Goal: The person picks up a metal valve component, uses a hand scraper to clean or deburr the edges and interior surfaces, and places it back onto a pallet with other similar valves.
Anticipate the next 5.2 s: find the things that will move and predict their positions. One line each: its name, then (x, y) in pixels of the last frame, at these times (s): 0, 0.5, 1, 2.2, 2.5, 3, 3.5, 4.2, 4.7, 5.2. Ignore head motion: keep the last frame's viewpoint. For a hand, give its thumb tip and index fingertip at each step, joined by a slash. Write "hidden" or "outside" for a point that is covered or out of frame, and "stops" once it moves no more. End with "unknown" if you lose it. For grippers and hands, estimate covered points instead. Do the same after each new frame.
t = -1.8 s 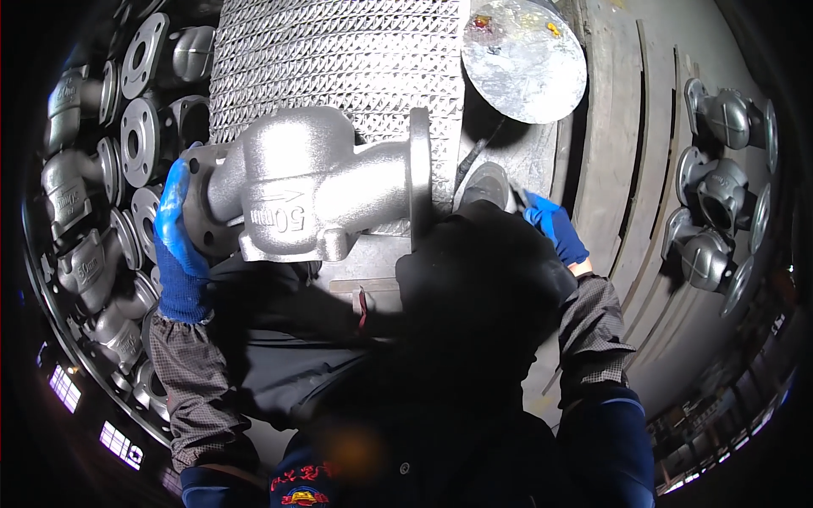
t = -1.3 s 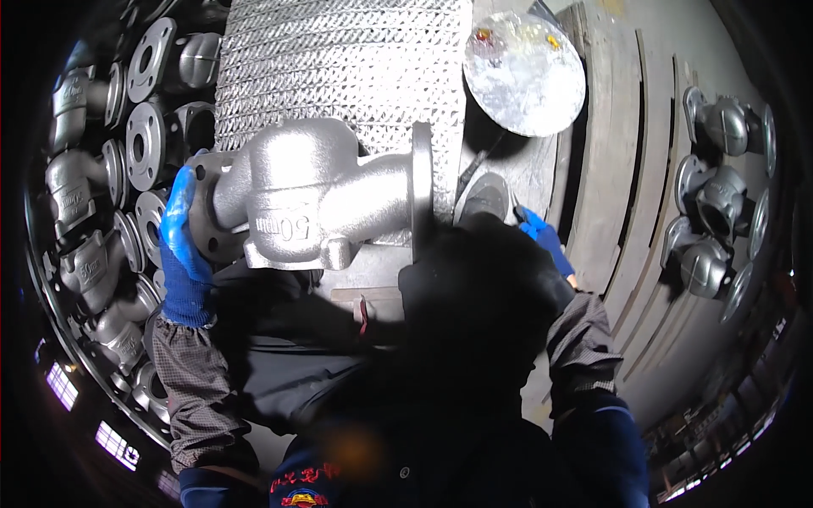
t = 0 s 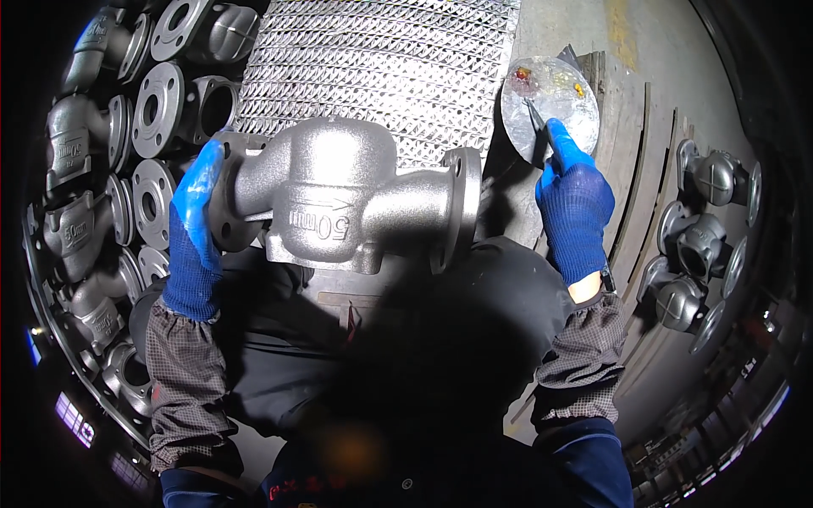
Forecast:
thin metal hand scraper: (540, 123) (536, 124) (522, 140) (543, 98) (539, 96) (538, 95) (539, 138) (538, 135) stops
left hand: (253, 209)/(221, 145) (231, 198)/(215, 149) (219, 191)/(214, 148) (257, 202)/(234, 147) (238, 186)/(227, 145) (260, 196)/(233, 142) (251, 198)/(224, 143) (261, 214)/(230, 138) (232, 187)/(224, 143) (239, 191)/(224, 140)
right hand: (555, 163)/(551, 123) (549, 162)/(545, 124) (538, 173)/(535, 138) (564, 127)/(551, 95) (565, 126)/(554, 97) (566, 128)/(553, 99) (568, 174)/(553, 138) (567, 165)/(552, 132) stops

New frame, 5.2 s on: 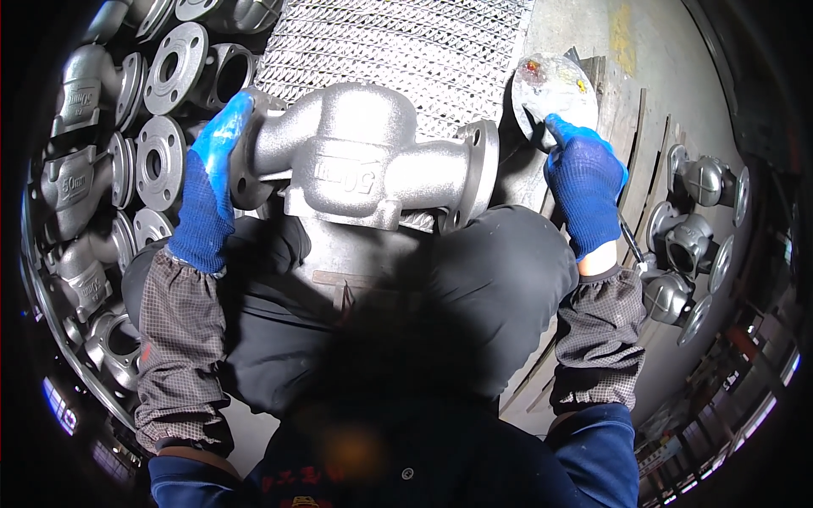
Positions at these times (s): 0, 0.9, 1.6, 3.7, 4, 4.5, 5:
left hand: (254, 150)/(247, 98) (275, 166)/(254, 98) (273, 159)/(248, 100) (271, 175)/(253, 97) (255, 146)/(248, 100) (252, 142)/(250, 99) (247, 138)/(244, 99)

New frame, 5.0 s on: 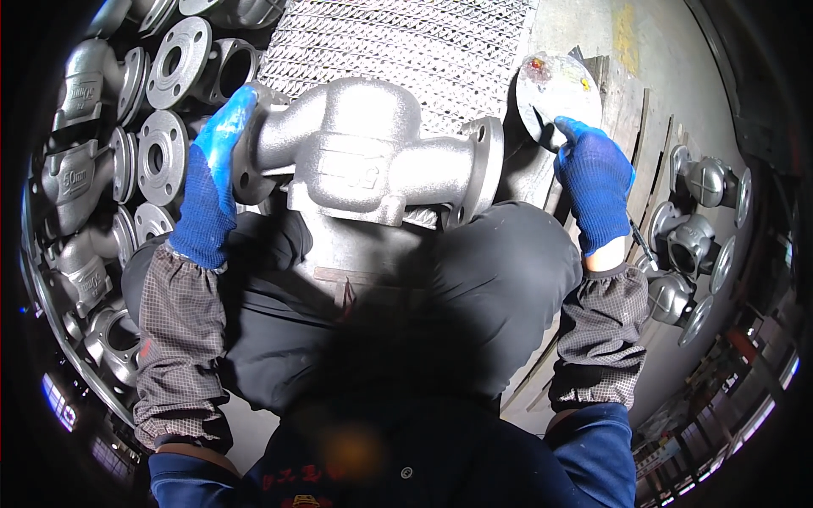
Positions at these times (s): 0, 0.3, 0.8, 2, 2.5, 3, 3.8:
thin metal hand scraper: (546, 124) (546, 124) (542, 125) (421, 209) (397, 202) (399, 195) (403, 196)
left hand: (250, 133)/(248, 94) (252, 134)/(247, 93) (257, 137)/(249, 91) (276, 113)/(272, 89) (263, 115)/(269, 91) stops
right hand: (571, 148)/(560, 124) (572, 147)/(561, 123) (567, 146)/(556, 123) (473, 272)/(438, 219) (449, 260)/(418, 205) (443, 244)/(418, 199) (444, 245)/(420, 200)

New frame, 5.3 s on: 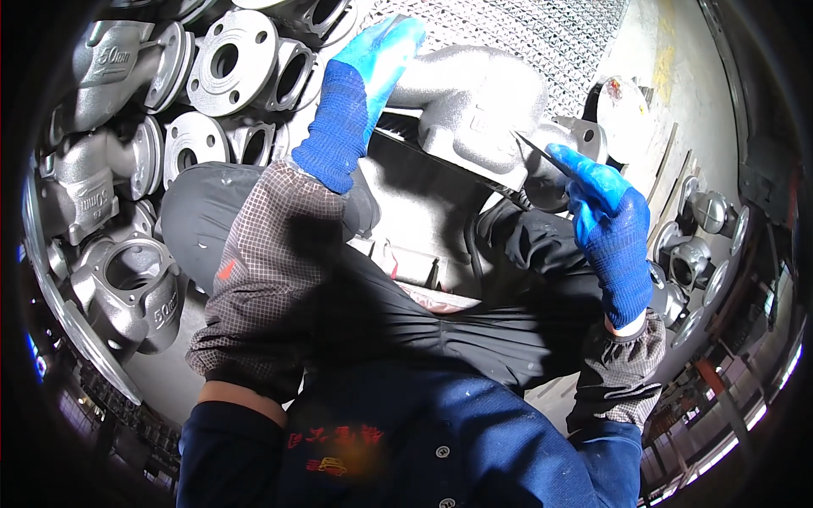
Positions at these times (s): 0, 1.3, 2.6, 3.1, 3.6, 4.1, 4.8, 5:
thin metal hand scraper: (541, 151) (539, 143) (535, 139) (542, 156) (518, 163) stops
left hand: (415, 54)/(411, 21) (395, 68)/(404, 31) (401, 61)/(412, 28) (406, 57)/(408, 25) (409, 50)/(405, 26) stops
right hand: (583, 197)/(561, 151) (586, 167)/(561, 144) (589, 151)/(559, 131) (573, 199)/(564, 164) (538, 209)/(540, 170) (539, 213)/(541, 173) stops

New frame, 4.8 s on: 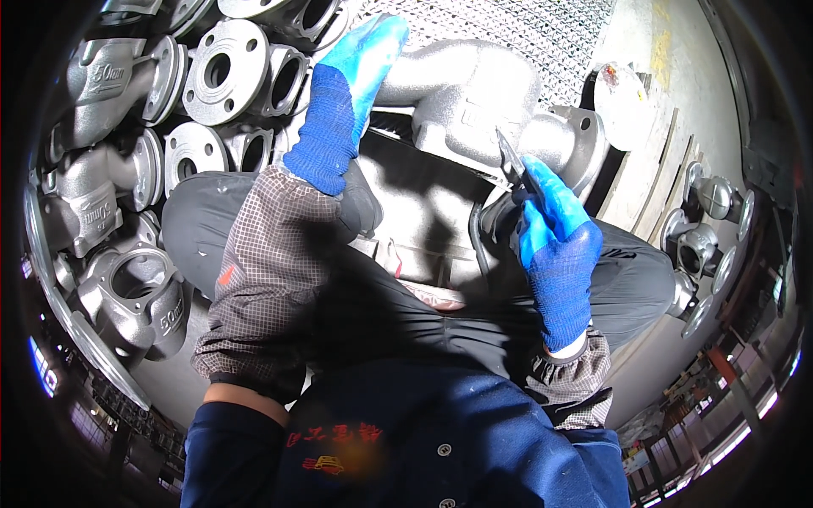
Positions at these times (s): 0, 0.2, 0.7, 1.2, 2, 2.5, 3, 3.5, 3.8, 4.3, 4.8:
thin metal hand scraper: (513, 157) (514, 157) (512, 156) (512, 156) (519, 158) (512, 161) (531, 147) (535, 147) (533, 145) (535, 136) (526, 127)
right hand: (540, 204)/(537, 165) (534, 208)/(537, 170) (540, 203)/(536, 163) (536, 203)/(536, 165) (538, 202)/(542, 165) (541, 206)/(539, 161) (579, 189)/(556, 148) (584, 184)/(557, 144) (584, 180)/(554, 142) (586, 156)/(560, 139) (587, 146)/(564, 132)

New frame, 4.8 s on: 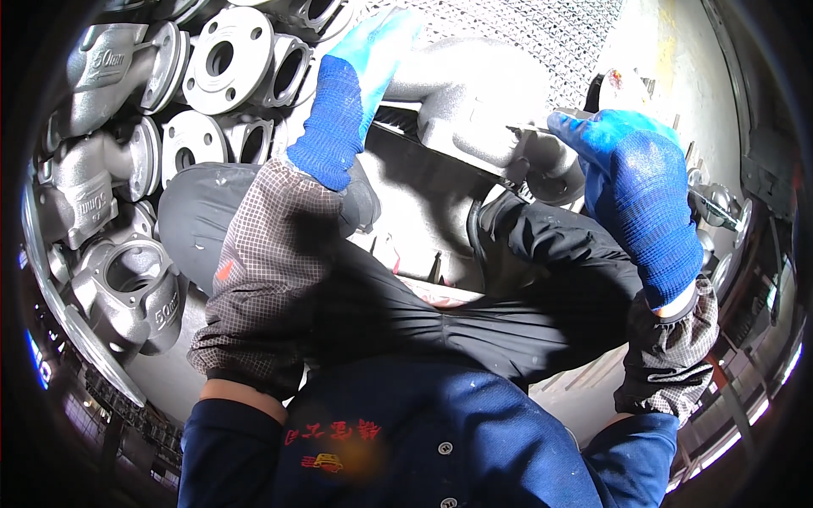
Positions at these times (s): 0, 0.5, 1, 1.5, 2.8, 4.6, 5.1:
thin metal hand scraper: (537, 128) (540, 131) (543, 153) (527, 157) (523, 157) (630, 139) (591, 124)
left hand: (397, 39)/(403, 21) (398, 44)/(403, 23) (407, 37)/(407, 17) (406, 41)/(402, 16) (407, 39)/(402, 16) (414, 14)/(409, 8) (411, 36)/(388, 17)
right hand: (596, 151)/(575, 136) (598, 148)/(564, 124) (568, 202)/(563, 164) (565, 202)/(555, 162) (554, 200)/(545, 161) (625, 182)/(630, 147) (593, 172)/(603, 137)

